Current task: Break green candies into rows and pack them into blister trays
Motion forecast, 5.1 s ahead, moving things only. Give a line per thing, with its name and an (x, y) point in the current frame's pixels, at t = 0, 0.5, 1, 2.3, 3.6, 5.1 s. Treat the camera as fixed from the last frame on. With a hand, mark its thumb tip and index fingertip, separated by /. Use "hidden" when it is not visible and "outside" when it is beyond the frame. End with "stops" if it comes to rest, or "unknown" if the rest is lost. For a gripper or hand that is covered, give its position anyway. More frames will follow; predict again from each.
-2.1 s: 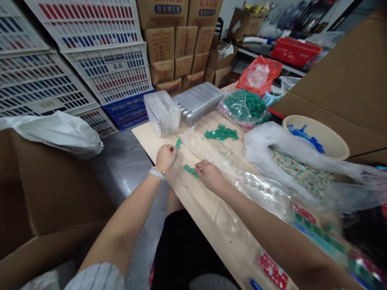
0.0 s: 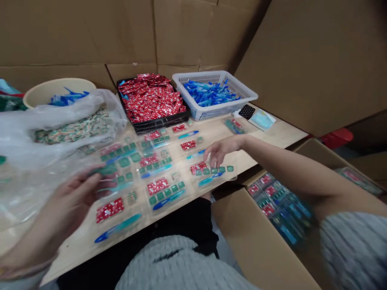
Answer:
clear blister strip of five green candies: (115, 165) (165, 154) (196, 142) (197, 151) (185, 155) (185, 155)
clear blister strip of five green candies: (215, 170) (205, 175) stops
left hand: (100, 177)/(103, 172) (157, 159)/(156, 157) (187, 148)/(184, 142) (196, 166)/(194, 153) (28, 274)/(12, 257) (9, 221)/(14, 210)
right hand: (215, 164)/(207, 161) (207, 176)/(202, 162) unknown

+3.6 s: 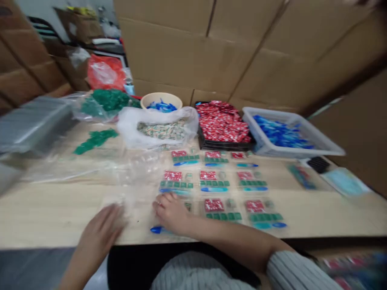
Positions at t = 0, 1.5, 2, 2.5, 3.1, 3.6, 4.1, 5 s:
left hand: (119, 228)/(121, 209) (120, 181)/(123, 174) unknown
right hand: (155, 217)/(153, 207) (147, 212)/(151, 182) (147, 212)/(149, 188) (147, 214)/(147, 192) (133, 165)/(136, 152) (115, 158)/(117, 146) (106, 135)/(103, 135) (61, 150)/(63, 152)

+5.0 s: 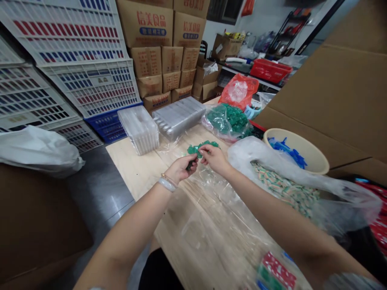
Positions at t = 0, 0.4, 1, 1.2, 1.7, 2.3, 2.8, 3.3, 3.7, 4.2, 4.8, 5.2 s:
green square candy: (199, 154) (201, 152) (189, 166) (182, 187) (178, 195) stops
green square candy: hidden hidden hidden hidden (158, 194) (176, 187) (174, 189) hidden hidden hidden (173, 192) (173, 192)
right hand: (200, 151)/(198, 152) (202, 151)/(199, 151) (189, 168)/(187, 165) (182, 190)/(180, 190) (172, 197)/(172, 190) (173, 188)/(178, 186) (169, 191)/(173, 187) (165, 194)/(165, 193) (161, 186)/(157, 181) (165, 192)/(163, 189) (210, 148)/(207, 146) (217, 142)/(214, 139)

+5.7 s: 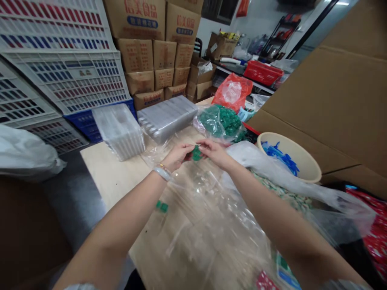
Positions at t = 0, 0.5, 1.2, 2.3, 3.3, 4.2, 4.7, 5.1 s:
clear five-pocket blister tray: (154, 205) (154, 205) (154, 205) (154, 205) (142, 203) (128, 178) (122, 177) (122, 177)
clear five-pocket blister tray: (184, 257) (184, 257) (184, 257) (184, 257) (184, 257) (180, 273) (171, 259) (168, 286)
green square candy: (164, 208) (164, 208) (164, 208) (164, 208) hidden (142, 184) (138, 180) (138, 180)
green square candy: (158, 205) (158, 205) hidden hidden hidden (134, 182) (130, 179) (130, 179)
left hand: (196, 147)/(196, 149) (133, 188)/(134, 180) (111, 212)/(111, 206) (130, 219)/(132, 215) (117, 213)/(124, 209) (131, 198)/(129, 185) outside (153, 255)/(170, 254)
right hand: (197, 149)/(197, 146) (166, 176)/(167, 175) (133, 206)/(133, 198) (130, 212)/(134, 211) (116, 215)/(117, 212) (177, 289)/(174, 275) (200, 288)/(195, 268) outside/(178, 276)

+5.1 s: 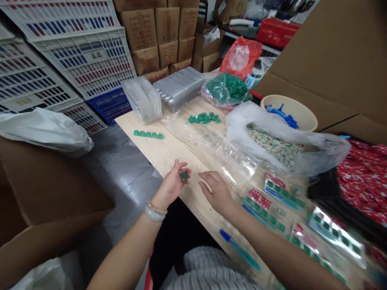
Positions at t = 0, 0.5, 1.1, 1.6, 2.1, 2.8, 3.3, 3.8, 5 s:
clear five-pocket blister tray: (190, 179) (182, 176) (174, 174) (179, 169) (178, 165) stops
green square candy: (184, 176) (192, 172) (188, 170) stops
green square candy: hidden hidden hidden hidden hidden hidden (190, 140) (181, 166) (184, 167)
green square candy: hidden hidden hidden hidden hidden hidden (174, 141) (168, 159) (176, 162)
left hand: (181, 162)/(190, 167) (174, 153)/(194, 162) (173, 174)/(180, 163) (174, 172)/(180, 163) (192, 127)/(194, 121) (205, 105)/(208, 103) (177, 140)/(178, 136) (167, 158)/(170, 154) (173, 163)/(178, 158)
right hand: (201, 183)/(196, 175) (193, 173)/(189, 169) (188, 172)/(184, 169) (186, 172)/(187, 170) (220, 115)/(216, 114) (215, 109)/(213, 105) (190, 141)/(189, 141) (182, 166)/(179, 167) (185, 159)/(183, 154)

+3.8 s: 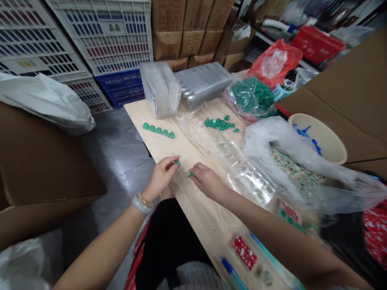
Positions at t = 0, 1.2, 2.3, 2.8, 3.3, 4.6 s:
green square candy: (177, 164) (186, 169) hidden (186, 171) stops
small cluster of green candies: hidden hidden hidden (224, 107) (221, 109) (213, 118)
left hand: (178, 165)/(181, 159) (184, 171)/(190, 166) (230, 114)/(235, 112) (225, 108)/(227, 107) (220, 110)/(222, 108) (209, 121)/(213, 118)
right hand: (192, 176)/(188, 176) (198, 169)/(196, 162) (234, 123)/(230, 120) (236, 116)/(237, 113) (219, 111)/(221, 110) (218, 120)/(216, 116)

